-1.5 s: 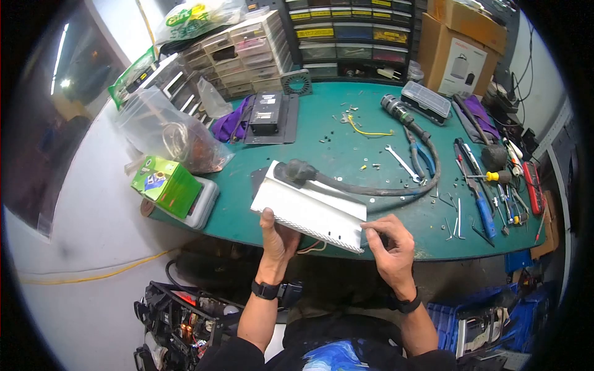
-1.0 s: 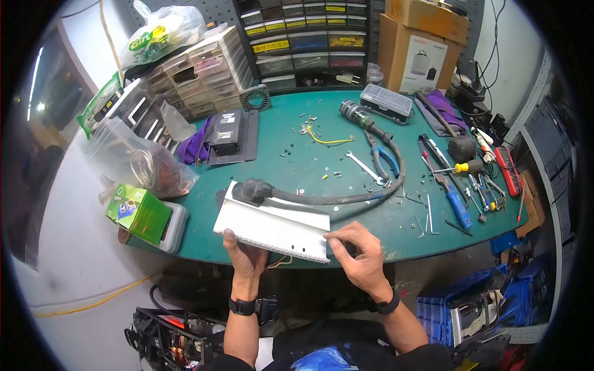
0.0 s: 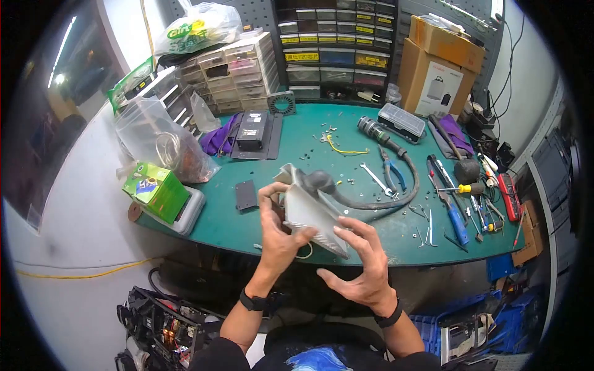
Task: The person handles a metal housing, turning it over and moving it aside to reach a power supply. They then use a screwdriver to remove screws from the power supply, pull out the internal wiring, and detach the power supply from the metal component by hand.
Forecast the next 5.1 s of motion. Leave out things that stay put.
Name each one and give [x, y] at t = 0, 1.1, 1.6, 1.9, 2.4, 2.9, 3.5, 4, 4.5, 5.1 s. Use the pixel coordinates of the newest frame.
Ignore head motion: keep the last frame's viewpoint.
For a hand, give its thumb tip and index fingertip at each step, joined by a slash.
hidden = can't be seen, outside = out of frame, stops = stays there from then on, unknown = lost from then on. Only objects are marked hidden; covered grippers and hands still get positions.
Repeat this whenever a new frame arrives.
white metal housing with attached cable and wires: [311, 211] [349, 194] [355, 196] [359, 197] [358, 194] [358, 195] [368, 194] [383, 185] [382, 179] [358, 201]
left hand: [320, 229]/[285, 187] [322, 195]/[316, 179] [323, 202]/[324, 191] [317, 209]/[321, 197] [337, 213]/[321, 195] [324, 207]/[316, 199] [336, 225]/[341, 204] [353, 210]/[353, 195] [356, 203]/[354, 191] [341, 205]/[339, 183]
right hand: [325, 267]/[339, 228] [356, 204]/[363, 191] [358, 211]/[365, 196] [362, 210]/[369, 192] [361, 206]/[368, 185] [362, 207]/[367, 187] [367, 205]/[371, 188] [382, 191]/[382, 179] [384, 185]/[384, 176] [359, 214]/[365, 198]

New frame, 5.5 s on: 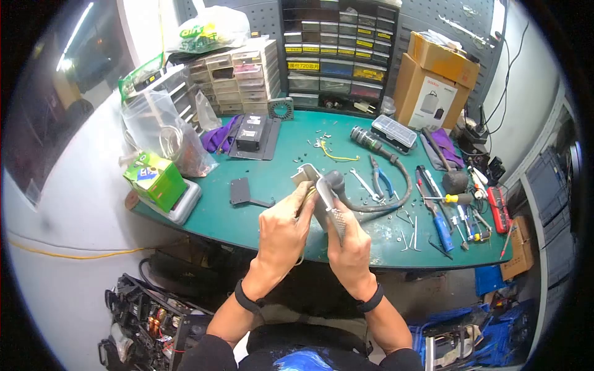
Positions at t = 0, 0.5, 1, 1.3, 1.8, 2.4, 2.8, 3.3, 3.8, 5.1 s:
white metal housing with attached cable and wires: [322, 200] [325, 197] [298, 215] [295, 216] [292, 215] [317, 197] [327, 196] [351, 193] [353, 186] [303, 210]
left hand: [314, 199]/[309, 184] [319, 200]/[315, 183] [280, 217]/[279, 196] [276, 215]/[276, 203] [280, 216]/[276, 195] [285, 228]/[292, 215] [282, 233]/[294, 221] [309, 239]/[315, 222] [310, 231]/[317, 211] [309, 234]/[285, 189]
right hand: [332, 224]/[336, 209] [334, 226]/[338, 214] [311, 233]/[314, 219] [311, 233]/[314, 223] [314, 231]/[315, 222] [329, 212]/[334, 204] [334, 207]/[340, 199] [351, 202]/[355, 194] [355, 195]/[361, 188] [316, 236]/[316, 220]

